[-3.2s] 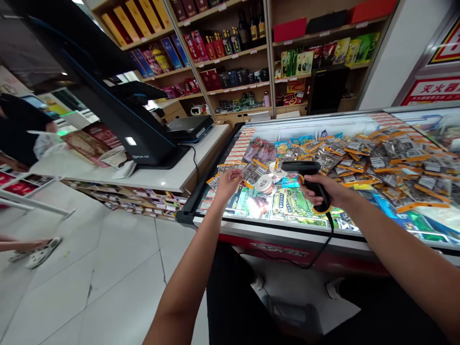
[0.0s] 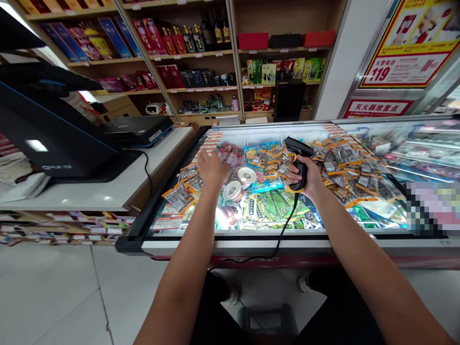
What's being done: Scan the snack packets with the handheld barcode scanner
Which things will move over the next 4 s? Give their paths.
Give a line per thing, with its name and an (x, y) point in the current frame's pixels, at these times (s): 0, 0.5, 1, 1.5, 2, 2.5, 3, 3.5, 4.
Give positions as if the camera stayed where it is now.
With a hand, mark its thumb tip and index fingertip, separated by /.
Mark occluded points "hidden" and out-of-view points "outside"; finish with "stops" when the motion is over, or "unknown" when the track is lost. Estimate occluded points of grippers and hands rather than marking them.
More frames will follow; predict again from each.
black handheld barcode scanner: (300, 157) (294, 159) (283, 170) (290, 163) (304, 154) (294, 161) (288, 164) (292, 162) (331, 146)
orange-edged snack packet: hidden (258, 156) (241, 157) (231, 152) (199, 169) (199, 169) (199, 169) (199, 169) hidden
orange-edged snack packet: hidden hidden hidden hidden (272, 168) (253, 153) (246, 147) (243, 146) hidden
left hand: (230, 164)/(218, 152) (259, 152)/(255, 148) (248, 162)/(242, 156) (234, 160)/(227, 153) (244, 163)/(237, 154) (249, 156)/(252, 159) (251, 159)/(245, 150) (244, 154)/(241, 150) (225, 157)/(209, 149)
right hand: (297, 157)/(294, 161) (290, 161)/(287, 166) (277, 173)/(279, 178) (287, 165)/(284, 169) (302, 155)/(298, 159) (291, 163)/(287, 167) (285, 165)/(281, 172) (290, 161)/(286, 167) (333, 146)/(330, 148)

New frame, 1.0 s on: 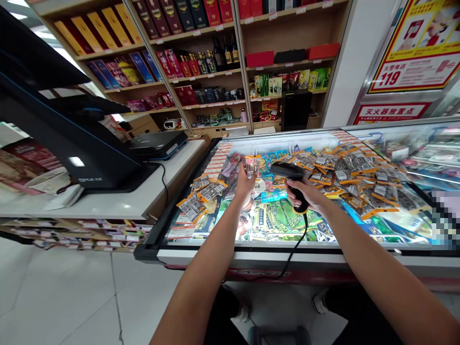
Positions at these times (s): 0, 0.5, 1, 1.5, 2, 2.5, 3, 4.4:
black handheld barcode scanner: (293, 179) (300, 173) (313, 164) (304, 170) (297, 173) (302, 171) (342, 155) (312, 165)
orange-edged snack packet: (251, 167) (242, 162) (212, 180) (212, 180) (212, 180) (212, 180) hidden hidden
orange-edged snack packet: hidden hidden (282, 177) (262, 164) (255, 158) (252, 157) hidden hidden
left hand: (257, 172)/(251, 166) (244, 170)/(237, 163) (254, 173)/(247, 164) (259, 166)/(261, 168) (260, 169)/(255, 161) (254, 165)/(251, 160) (236, 167)/(221, 161) (255, 167)/(249, 164)
right hand: (287, 183)/(289, 188) (297, 175)/(294, 179) (311, 165)/(307, 168) (301, 172)/(297, 176) (294, 175)/(291, 181) (299, 171)/(296, 177) (344, 154)/(341, 156) (309, 165)/(307, 170)

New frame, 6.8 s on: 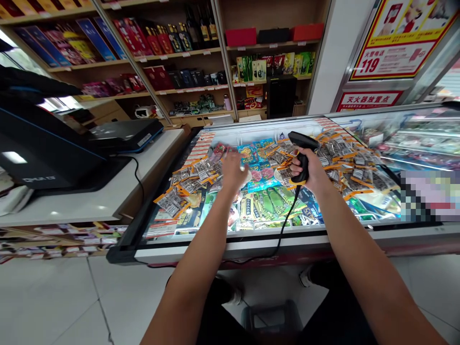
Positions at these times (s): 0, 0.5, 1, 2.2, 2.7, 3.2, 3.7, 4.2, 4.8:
black handheld barcode scanner: (303, 151) (304, 152) (281, 169) (303, 153) (289, 161) (270, 180) (276, 173) (287, 162) (276, 173)
orange-edged snack packet: (285, 174) (286, 175) (264, 171) (199, 201) stops
orange-edged snack packet: hidden hidden hidden hidden (266, 173) (245, 186) (233, 183) (218, 177) (214, 177)
left hand: (247, 165)/(245, 157) (282, 188)/(281, 176) (275, 192)/(258, 170) (264, 180)/(257, 162) (278, 200)/(271, 180) (264, 214)/(256, 193) (257, 210)/(245, 191) (245, 193)/(234, 177) (266, 193)/(258, 174)
right hand: (298, 150)/(298, 155) (298, 150)/(298, 155) (273, 170)/(274, 175) (297, 150)/(298, 154) (282, 160)/(282, 165) (264, 179)/(268, 187) (270, 170)/(271, 178) (281, 159)/(283, 166) (270, 171)/(273, 178)

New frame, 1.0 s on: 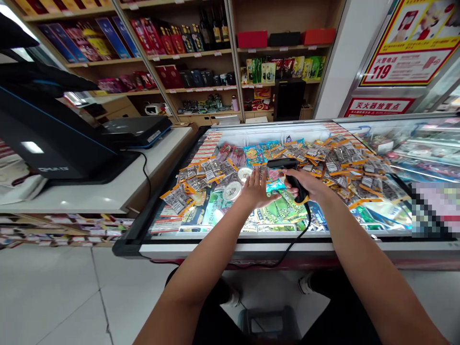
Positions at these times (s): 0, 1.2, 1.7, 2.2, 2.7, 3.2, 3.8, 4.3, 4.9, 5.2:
black handheld barcode scanner: (289, 172) (311, 157) (297, 165) (277, 183) (284, 176) (295, 166) (284, 177) (282, 179) (305, 160) (301, 161)
orange-edged snack packet: (272, 173) (204, 200) stops
orange-edged snack packet: hidden hidden (276, 176) (253, 189) (241, 185) (226, 178) (223, 178) stops
orange-edged snack packet: hidden hidden hidden hidden hidden hidden (259, 168) (258, 169) (238, 159) hidden
left hand: (280, 196)/(264, 172) (270, 182)/(264, 164) (284, 203)/(277, 182) (269, 217)/(262, 195) (262, 212)/(250, 192) (251, 194)/(241, 178) (272, 196)/(264, 176) (275, 194)/(267, 177) (268, 180)/(259, 165) (283, 174)/(281, 162)
right hand: (281, 173)/(281, 178) (306, 154)/(306, 159) (290, 164)/(289, 168) (272, 181)/(274, 190) (278, 173)/(278, 181) (289, 162)/(291, 169) (278, 174)/(279, 181) (274, 178)/(280, 186) (299, 157)/(299, 162) (295, 158)/(295, 163)

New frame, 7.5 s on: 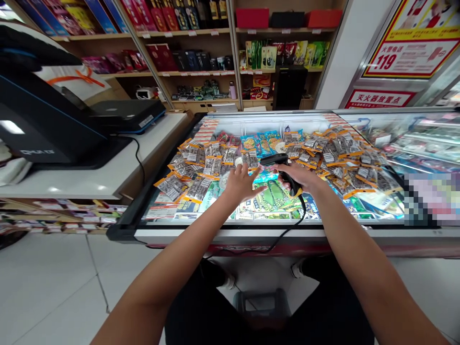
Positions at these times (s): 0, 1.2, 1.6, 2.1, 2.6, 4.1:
black handheld barcode scanner: (281, 167) (302, 146) (294, 152) (285, 159) (316, 142) (294, 150)
orange-edged snack packet: (249, 160) (226, 157) (226, 157) hidden hidden hidden
orange-edged snack packet: hidden (290, 155) (256, 156) (238, 152) (237, 152) hidden
orange-edged snack packet: hidden hidden hidden hidden (290, 145) (238, 157)
left hand: (266, 187)/(260, 167) (291, 173)/(294, 159) (265, 178)/(262, 164) (261, 174)/(248, 163) (285, 156)/(291, 145) (249, 176)/(244, 168)
right hand: (273, 167)/(277, 173) (297, 143)/(295, 149) unknown

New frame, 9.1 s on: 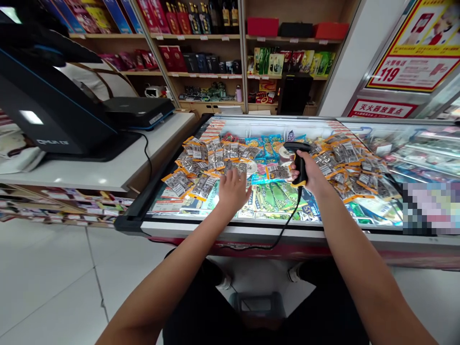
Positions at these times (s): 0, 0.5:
left hand: (252, 186)/(247, 175) (286, 195)/(284, 176)

